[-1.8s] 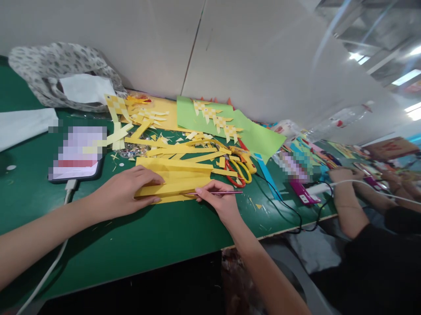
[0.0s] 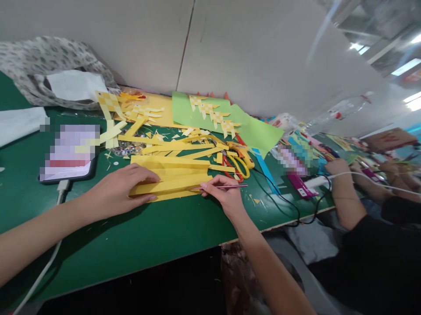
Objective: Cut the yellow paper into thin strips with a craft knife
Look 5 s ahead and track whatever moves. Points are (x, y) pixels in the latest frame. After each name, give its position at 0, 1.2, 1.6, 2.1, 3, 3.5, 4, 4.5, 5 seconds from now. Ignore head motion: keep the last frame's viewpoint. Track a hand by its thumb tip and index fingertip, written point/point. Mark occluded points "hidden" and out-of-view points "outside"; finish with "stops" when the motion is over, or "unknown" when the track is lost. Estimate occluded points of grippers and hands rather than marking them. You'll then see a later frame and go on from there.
purple craft knife: (224, 186) (231, 202) (174, 230) (173, 237) (198, 226) (198, 226) (197, 226) (186, 228) (186, 228)
left hand: (156, 196)/(156, 183) (157, 194)/(159, 187) (156, 191)/(160, 185) (156, 193)/(159, 187) (182, 188)/(177, 180) (178, 188)/(175, 181) (174, 188)/(170, 182) stops
right hand: (201, 184)/(206, 188) (248, 201)/(214, 183) (159, 216)/(158, 214) (159, 223)/(158, 219) (189, 209)/(186, 214) (189, 210)/(184, 209) (188, 211)/(185, 212) (177, 215)/(175, 216) (177, 214)/(174, 213)

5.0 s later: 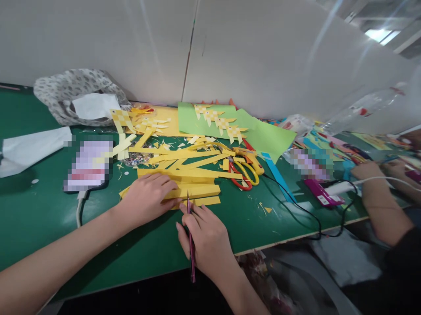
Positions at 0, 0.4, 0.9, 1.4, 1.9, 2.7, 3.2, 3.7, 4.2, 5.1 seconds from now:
purple craft knife: (191, 238) (203, 238) (183, 247) (183, 248) (182, 252) (181, 253) (182, 253) (181, 245) (173, 251) (174, 254)
left hand: (177, 196)/(173, 190) (163, 204)/(165, 193) (169, 204)/(166, 196) (169, 203)/(165, 198) (174, 199)/(167, 194) (180, 198)/(168, 191) (171, 203)/(167, 192) (154, 206)/(156, 198) (156, 201)/(152, 198) (159, 199)/(154, 196)
right hand: (181, 222)/(178, 222) (193, 221)/(188, 218) (171, 234)/(169, 230) (173, 237)/(169, 232) (173, 236)/(170, 233) (173, 238)/(170, 238) (173, 237)/(169, 231) (173, 235)/(168, 230) (163, 240)/(159, 236) (163, 242)/(159, 236)

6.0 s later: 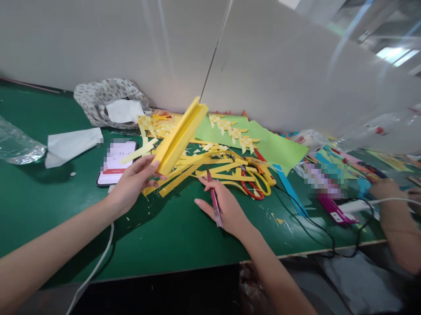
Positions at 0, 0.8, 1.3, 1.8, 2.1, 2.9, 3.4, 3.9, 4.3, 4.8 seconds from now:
purple craft knife: (214, 199) (208, 215) (226, 218) (242, 206) (240, 198) (215, 205) (214, 209) (208, 201) (220, 200) (220, 210)
folded yellow paper sheet: (179, 138) (161, 176) (185, 180) (198, 190) (203, 199) (208, 194) (208, 195) (206, 193) (206, 193) (207, 198)
left hand: (162, 162)/(159, 159) (170, 182)/(168, 174) (170, 178)/(167, 167) (171, 187)/(169, 186) (175, 203)/(164, 205) (175, 201)/(165, 205) (170, 207)/(168, 210) (169, 206)/(170, 209) (167, 205)/(167, 208) (180, 199)/(181, 192)
right hand: (197, 200)/(206, 194) (203, 205)/(199, 208) (225, 206)/(219, 211) (226, 202)/(234, 199) (225, 197)/(237, 192) (195, 207)/(195, 207) (189, 211)/(197, 213) (186, 204)/(193, 206) (201, 206)/(206, 206) (204, 215)/(209, 214)

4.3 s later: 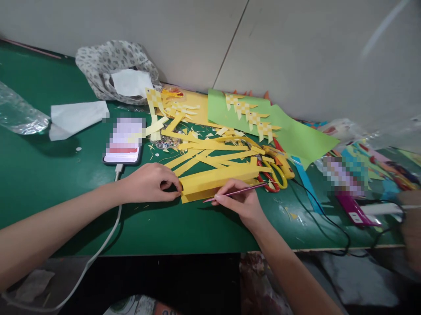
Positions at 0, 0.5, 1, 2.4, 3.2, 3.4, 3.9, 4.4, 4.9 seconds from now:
purple craft knife: (237, 192) (236, 201) (238, 195) (219, 187) (219, 189) (221, 189) (219, 189) (220, 190) (241, 187)
left hand: (177, 191)/(176, 194) (191, 186)/(192, 178) (181, 187)/(182, 173) (175, 189)/(170, 181) (177, 189)/(169, 181) (175, 189)/(168, 179) (175, 189)/(168, 179) (178, 190)/(171, 183) (180, 190)/(169, 181)
right hand: (215, 196)/(220, 196) (217, 206)/(222, 205) (218, 196)/(223, 198) (200, 188)/(207, 190) (199, 189)/(205, 191) (201, 188)/(207, 190) (200, 189)/(206, 191) (201, 189)/(206, 191) (222, 187)/(227, 188)

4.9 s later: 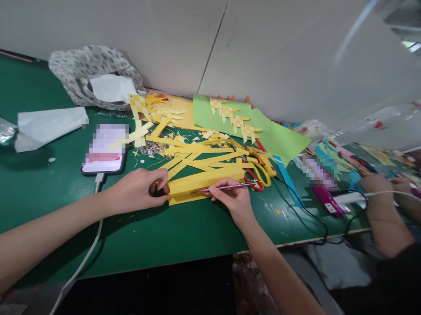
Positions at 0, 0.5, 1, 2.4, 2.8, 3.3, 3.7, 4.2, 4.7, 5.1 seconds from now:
purple craft knife: (227, 187) (207, 191) (208, 191) (224, 187) (207, 189) (223, 186) (206, 189) (214, 189) (220, 187) (224, 184)
right hand: (209, 189)/(213, 190) (187, 193)/(193, 195) (189, 191)/(195, 194) (205, 189)/(209, 191) (187, 192)/(193, 193) (204, 188)/(209, 190) (185, 191)/(191, 193) (194, 190)/(199, 192) (200, 189)/(205, 190) (204, 186)/(209, 188)

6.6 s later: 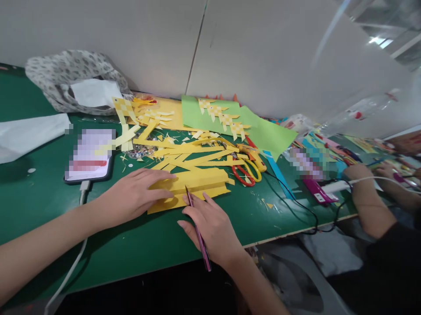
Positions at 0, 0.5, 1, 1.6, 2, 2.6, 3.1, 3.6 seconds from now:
purple craft knife: (198, 230) (202, 237) (202, 240) (223, 218) (219, 192) (212, 186) (206, 189) (210, 187)
left hand: (159, 194)/(170, 196) (165, 208)/(171, 196) (163, 200)/(168, 180) (164, 200)/(168, 180) (161, 200)/(168, 181) (164, 197)/(168, 185) stops
right hand: (181, 219)/(182, 214) (188, 225)/(184, 221) (183, 241)/(184, 223) (202, 208)/(198, 202) (198, 194)/(196, 197) (195, 187)/(200, 189) (190, 191)/(196, 192) (194, 189)/(200, 190)

